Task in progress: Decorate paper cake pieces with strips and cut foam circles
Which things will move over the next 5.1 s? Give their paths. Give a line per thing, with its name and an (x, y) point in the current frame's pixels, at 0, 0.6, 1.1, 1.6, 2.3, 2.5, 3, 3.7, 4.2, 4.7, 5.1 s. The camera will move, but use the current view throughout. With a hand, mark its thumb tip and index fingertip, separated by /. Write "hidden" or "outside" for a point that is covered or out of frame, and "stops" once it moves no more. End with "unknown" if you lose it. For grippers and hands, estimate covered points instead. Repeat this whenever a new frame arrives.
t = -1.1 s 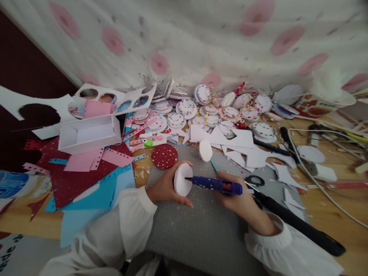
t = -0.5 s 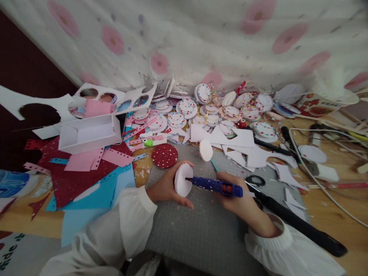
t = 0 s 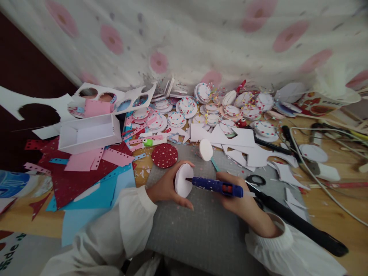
blue hot glue gun: (221, 187) (220, 188) (237, 180) (228, 188) (232, 177) (248, 182) (282, 182) (286, 182) stops
plain white foam disc: (184, 180) (183, 179) (182, 181) (183, 181) (179, 178) (175, 175) (169, 167) (169, 167) (169, 163) (163, 161) (164, 162)
small white spacer bead: hidden hidden hidden hidden hidden hidden hidden (187, 168) (183, 190) hidden hidden
left hand: (193, 214)/(193, 167) (193, 209)/(192, 165) (173, 207)/(195, 166) (174, 208)/(196, 167) (169, 174)/(192, 166) (166, 162)/(189, 163) (161, 152)/(184, 164) (160, 152)/(185, 163) (161, 150)/(182, 157) (155, 151)/(175, 150) (156, 151)/(177, 153)
right hand: (216, 189)/(222, 192) (219, 189)/(225, 193) (224, 184)/(237, 190) (220, 189)/(229, 194) (228, 194)/(222, 178) (255, 198)/(249, 178) (289, 182)/(288, 176) (189, 171)/(189, 170) (196, 174)/(195, 174) (187, 181)/(183, 181) (191, 177)/(187, 171)

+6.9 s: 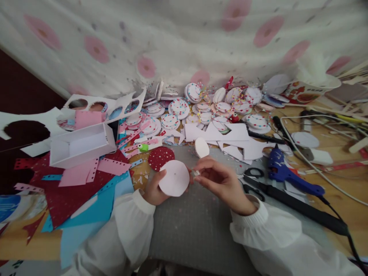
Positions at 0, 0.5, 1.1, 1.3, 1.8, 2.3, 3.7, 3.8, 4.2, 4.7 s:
plain white foam disc: (174, 178) (176, 178) (179, 181) (180, 181) (179, 181) (180, 183) (184, 177) (185, 177) stops
foam cake disc with colorful dots: (202, 148) (202, 148) (202, 148) (202, 148) (202, 148) (202, 148) (202, 148) (202, 148) (202, 148) (210, 142)
small white spacer bead: (196, 174) (191, 171) (183, 179) (183, 179) (182, 179) (183, 180) (185, 177) (185, 177) (187, 175) (184, 173)
left hand: (166, 170)/(182, 167) (170, 192)/(186, 164) (191, 220)/(186, 163) (191, 220)/(187, 165) (187, 221)/(185, 165) (189, 222)/(188, 166) (188, 181)/(183, 167) (190, 189)/(183, 165) (187, 183)/(184, 163) (178, 173)/(180, 160)
right hand: (196, 179)/(195, 172) (196, 174)/(192, 168) (188, 185)/(186, 182) (187, 184)/(186, 181) (187, 184)/(185, 179) (188, 184)/(184, 184) (193, 172)/(191, 174) (194, 171)/(192, 173) (196, 169)/(194, 171) (217, 148)/(213, 148)

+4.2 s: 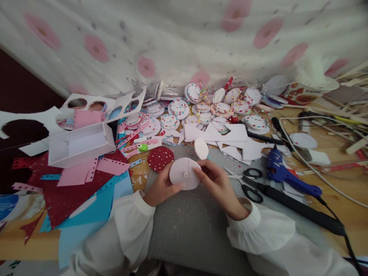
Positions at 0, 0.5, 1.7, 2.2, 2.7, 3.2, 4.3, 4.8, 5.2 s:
blue hot glue gun: (281, 172) (281, 172) (281, 172) (281, 172) (281, 172) (281, 172) (281, 172) (280, 171) (321, 161)
plain white foam disc: (185, 174) (183, 174) (183, 181) (181, 177) (182, 181) (185, 178) stops
foam cake disc with colorful dots: (201, 149) (210, 142) (182, 174) (183, 174) (183, 178) (200, 156) (174, 171) (166, 161) (171, 165)
left hand: (186, 183)/(183, 163) (177, 172)/(179, 159) (184, 185)/(185, 171) (186, 180)/(183, 171) (187, 179)/(185, 165) (179, 169)/(182, 159) (176, 185)/(174, 157) (162, 166)/(168, 150) (176, 178)/(171, 150)
right hand: (195, 169)/(193, 170) (217, 148)/(212, 148) (199, 181)/(191, 174) (192, 177)/(189, 167) (191, 171)/(192, 166) (209, 155)/(207, 151) (204, 177)/(195, 173) (280, 178)/(290, 173) (301, 173)/(309, 163)

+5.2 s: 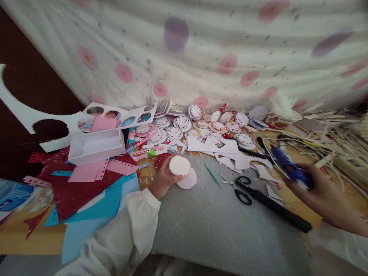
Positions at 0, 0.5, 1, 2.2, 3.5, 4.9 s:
blue hot glue gun: (292, 169) (214, 171) (219, 176) (216, 177) stops
foam cake disc with colorful dots: (179, 166) (183, 172) (187, 175) stops
left hand: (184, 176)/(178, 155) (190, 189)/(181, 161) (194, 193)/(185, 163) stops
right hand: (280, 179)/(284, 171) (208, 177)/(211, 169) (212, 178)/(215, 172) (214, 179)/(215, 174) (215, 180)/(216, 175) (216, 181)/(217, 176)

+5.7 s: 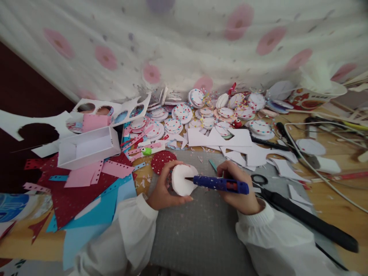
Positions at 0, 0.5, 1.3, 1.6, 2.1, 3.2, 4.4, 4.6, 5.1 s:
blue hot glue gun: (221, 184) (240, 163) (284, 174) stops
plain white foam disc: hidden (193, 181) (193, 181) (191, 180) (186, 178) (186, 185) (187, 185) (187, 184) (181, 185)
foam cake disc with colorful dots: (183, 180) (182, 177) (180, 176) (186, 185) (223, 163) (193, 183) (193, 184) (193, 183) (190, 184)
left hand: (193, 202)/(181, 164) (190, 200)/(178, 161) (188, 197)/(173, 162) (190, 213)/(181, 167) (193, 194)/(185, 165) (189, 213)/(185, 167) (190, 213)/(188, 169) (190, 208)/(188, 168) (176, 169)/(191, 170)
right hand: (222, 184)/(222, 179) (225, 164)/(229, 162) (253, 185)/(259, 168) (194, 206)/(189, 166) (224, 171)/(215, 154) (192, 204)/(191, 172) (191, 205)/(190, 174) (190, 204)/(191, 173) (198, 200)/(201, 157)

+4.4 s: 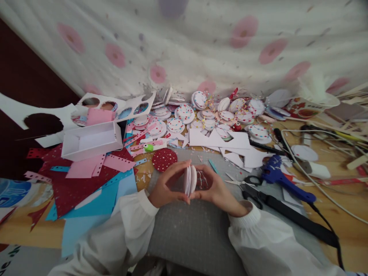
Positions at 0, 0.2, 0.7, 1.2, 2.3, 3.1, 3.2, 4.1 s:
plain white foam disc: (187, 181) (188, 180) (181, 181) (177, 177) (183, 174) (187, 182) stops
foam cake disc with colorful dots: (193, 179) (193, 179) (190, 180) (180, 169) (185, 167) (188, 176) stops
left hand: (190, 206)/(189, 165) (189, 201)/(189, 164) (178, 165)/(192, 167) (168, 157)/(185, 159) (170, 167)/(182, 166) (189, 185)/(189, 173) stops
right hand: (190, 199)/(191, 170) (189, 198)/(191, 169) (198, 194)/(202, 155) (215, 171)/(205, 156) (195, 181)/(202, 167) (194, 184)/(194, 173) (195, 184)/(192, 175) (199, 182)/(191, 175)

